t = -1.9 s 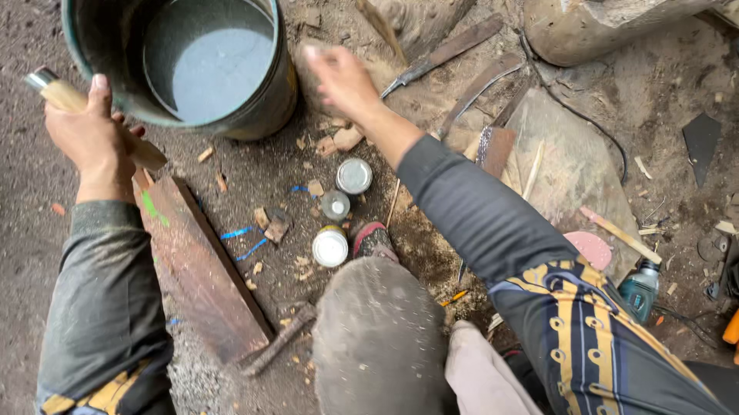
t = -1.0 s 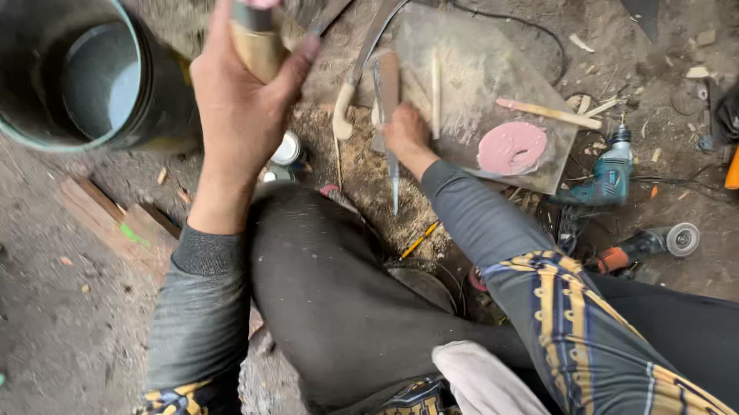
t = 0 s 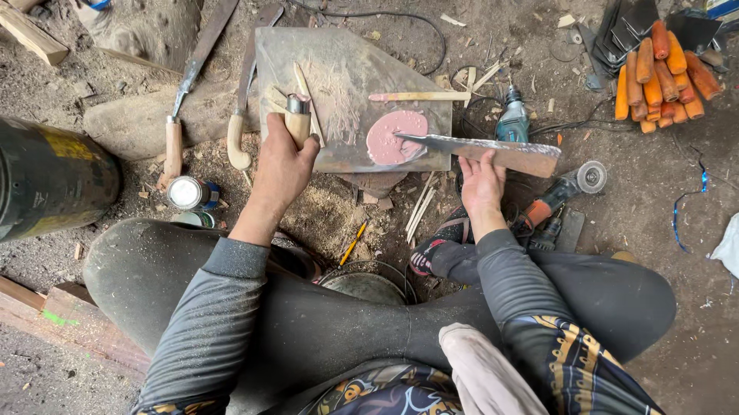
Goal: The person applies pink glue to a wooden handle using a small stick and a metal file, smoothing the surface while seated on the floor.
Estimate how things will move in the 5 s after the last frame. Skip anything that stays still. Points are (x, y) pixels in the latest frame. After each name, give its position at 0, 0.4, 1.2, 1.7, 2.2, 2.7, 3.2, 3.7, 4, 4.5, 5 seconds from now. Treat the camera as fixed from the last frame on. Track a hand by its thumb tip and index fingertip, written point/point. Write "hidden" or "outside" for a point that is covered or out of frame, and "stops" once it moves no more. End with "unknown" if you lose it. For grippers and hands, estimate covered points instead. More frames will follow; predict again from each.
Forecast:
pale wooden handle with metal ferrule: (294, 124) (319, 136) (363, 146) (369, 148) (363, 145) (365, 143) (352, 144) (355, 148) (361, 149) (359, 148) (365, 141)
rusty metal blade with pointed tang: (491, 151) (479, 140) (534, 130) (512, 148) (523, 134) (520, 127) (522, 122) (511, 135) (485, 165) (475, 172) (509, 167)
left hand: (316, 133)/(287, 122) (336, 147)/(311, 129) (381, 160)/(362, 137) (382, 164)/(366, 138) (382, 164)/(370, 135) (383, 161)/(371, 137) (370, 160)/(359, 137) (371, 161)/(354, 136) (379, 161)/(361, 135) (381, 163)/(358, 138) (382, 143)/(364, 128)
right hand: (492, 153)/(489, 148) (488, 137)/(483, 135) (556, 128)/(547, 124) (518, 143)/(518, 140) (509, 134)/(505, 131) (500, 127)/(497, 123) (511, 122)/(506, 118) (503, 132)/(502, 129) (478, 159)/(474, 160) (481, 168)/(478, 167) (502, 169)/(499, 164)

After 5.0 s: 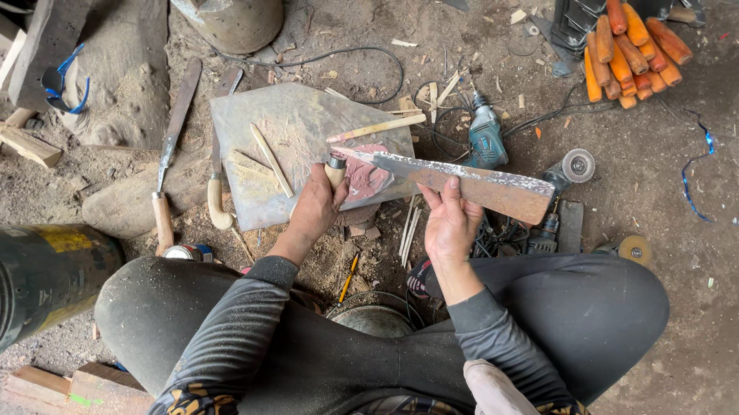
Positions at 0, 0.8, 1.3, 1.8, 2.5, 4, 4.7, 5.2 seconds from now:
pale wooden handle with metal ferrule: (330, 183) (317, 200) (319, 199) (325, 199) (333, 194) (328, 191) stops
rusty metal blade with pointed tang: (460, 181) (475, 165) (461, 173) (469, 158) (465, 162) (483, 134) (439, 145) (440, 148)
left hand: (346, 182)/(327, 171) (335, 202)/(315, 194) (333, 209)/(312, 200) (341, 208)/(325, 187) (352, 203)/(336, 179) (340, 202)/(337, 176) stops
right hand: (455, 183)/(452, 180) (469, 164)/(465, 160) (461, 173)/(458, 174) (480, 152)/(476, 149) (471, 157)/(468, 152) (475, 133)/(470, 130) (427, 150)/(420, 150) (430, 149)/(427, 145)

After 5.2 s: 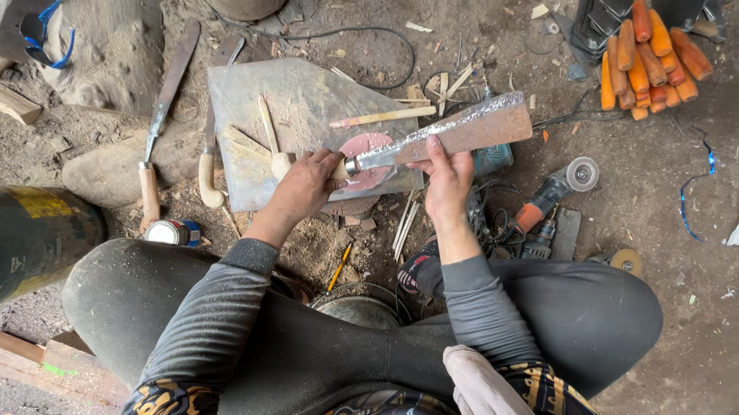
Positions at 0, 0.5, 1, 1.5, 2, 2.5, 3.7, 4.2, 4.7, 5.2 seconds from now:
pale wooden handle with metal ferrule: (322, 169) (326, 168) (325, 203) (330, 199) (337, 205) (336, 190) (338, 184) (333, 187) (329, 195) (329, 194)
rusty metal blade with pointed tang: (447, 136) (473, 147) (452, 169) (424, 175) (478, 175) (470, 161) (486, 153) (498, 149) (476, 168) (462, 162)
left hand: (342, 184)/(339, 151) (339, 173)/(331, 150) (322, 164)/(342, 176) (337, 169)/(341, 175) (352, 186)/(345, 190) (350, 199)/(332, 183) (357, 189)/(340, 175) (351, 193)/(334, 175) (348, 200)/(328, 183) (347, 199)/(327, 184)
right hand: (437, 135)/(434, 131) (485, 143)/(481, 140) (461, 164)/(454, 162) (433, 178)/(424, 175) (475, 173)/(474, 168) (467, 163)/(465, 159) (485, 154)/(483, 145) (492, 153)/(490, 146) (476, 169)/(474, 168) (463, 165)/(458, 163)

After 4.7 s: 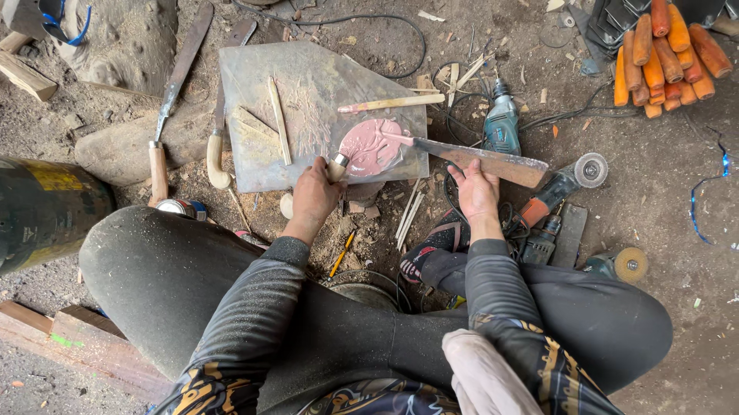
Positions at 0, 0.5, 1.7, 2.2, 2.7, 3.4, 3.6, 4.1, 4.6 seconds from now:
pale wooden handle with metal ferrule: (326, 179) (326, 178) (339, 165) (332, 162) (341, 159) (330, 158) (330, 156) (330, 179) (338, 195)
rusty metal blade with pointed tang: (476, 159) (462, 153) (488, 119) (456, 99) (432, 68) (403, 54) (410, 50) (477, 48) (353, 57)
left hand: (344, 185)/(325, 167) (344, 184)/(324, 167) (359, 172)/(339, 159) (358, 172)/(343, 154) (363, 167)/(342, 151) (356, 167)/(336, 148) (354, 166)/(335, 147) (349, 179)/(335, 160) (351, 202)/(345, 181)
right hand: (476, 161)/(474, 159) (462, 155)/(458, 153) (493, 118)/(488, 112) (434, 110)/(430, 103) (399, 100)/(399, 102) (379, 91)/(382, 91) (385, 83)/(388, 85) (484, 36)/(483, 39) (352, 49)/(351, 50)

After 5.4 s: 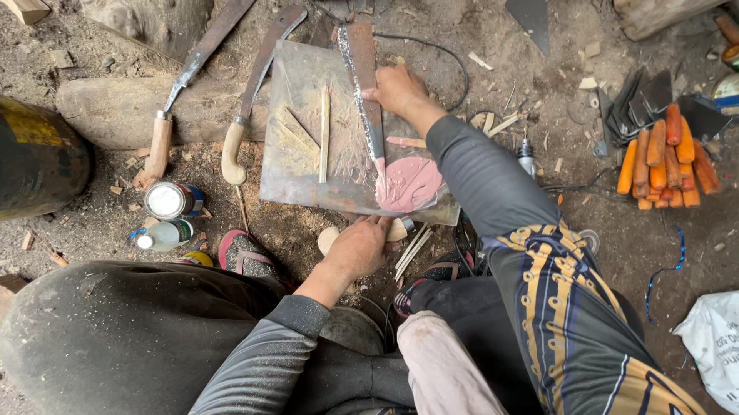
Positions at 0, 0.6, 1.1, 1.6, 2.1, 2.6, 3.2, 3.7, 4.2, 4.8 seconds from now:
pale wooden handle with metal ferrule: (369, 235) (382, 226) (386, 225) (383, 225) (394, 224) (396, 210) (390, 201) (373, 184) (373, 178) (377, 184)
wooden stick with pink tip: (416, 143) (429, 149) (435, 146) (464, 172) (427, 248) (429, 242) (437, 224) (434, 244) (434, 211) (446, 211)
left hand: (393, 247)/(386, 217) (400, 231)/(383, 213) (404, 230)/(388, 210) (397, 198)/(401, 199) (409, 207)/(406, 203) (411, 213)/(397, 196) (409, 212)/(396, 185) (389, 194)/(378, 170) (388, 186)/(368, 164) (390, 193)/(375, 177)
right hand: (364, 95)/(381, 88) (442, 157)/(440, 141) (454, 162)/(446, 152) (480, 194)/(472, 191) (435, 246)/(427, 245) (436, 250)/(429, 249) (445, 259)/(450, 242) (450, 262)/(445, 249) (443, 230)/(441, 226) (455, 228)/(448, 223)

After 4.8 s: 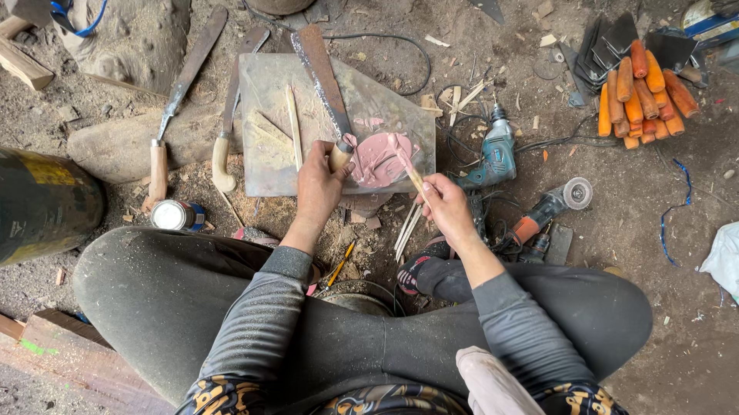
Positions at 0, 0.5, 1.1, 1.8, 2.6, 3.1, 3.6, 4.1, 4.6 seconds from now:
wooden stick with pink tip: (416, 176) (413, 186) (409, 172) (397, 173) (410, 174) (404, 174) (403, 180) (399, 179) (413, 175)
left hand: (352, 164)/(336, 152) (358, 165)/(343, 148) (365, 167)/(348, 152) (366, 167)/(345, 148) (367, 164)/(348, 144) (364, 165)/(347, 146) (362, 164)/(344, 144) (357, 163)/(341, 143) (362, 167)/(353, 136)
right hand: (424, 188)/(417, 186) (418, 194)/(417, 192) (420, 184)/(412, 184) (408, 202)/(406, 178) (419, 195)/(419, 178) (412, 198)/(413, 180) (410, 200)/(409, 183) (408, 206)/(406, 186) (424, 194)/(422, 178)

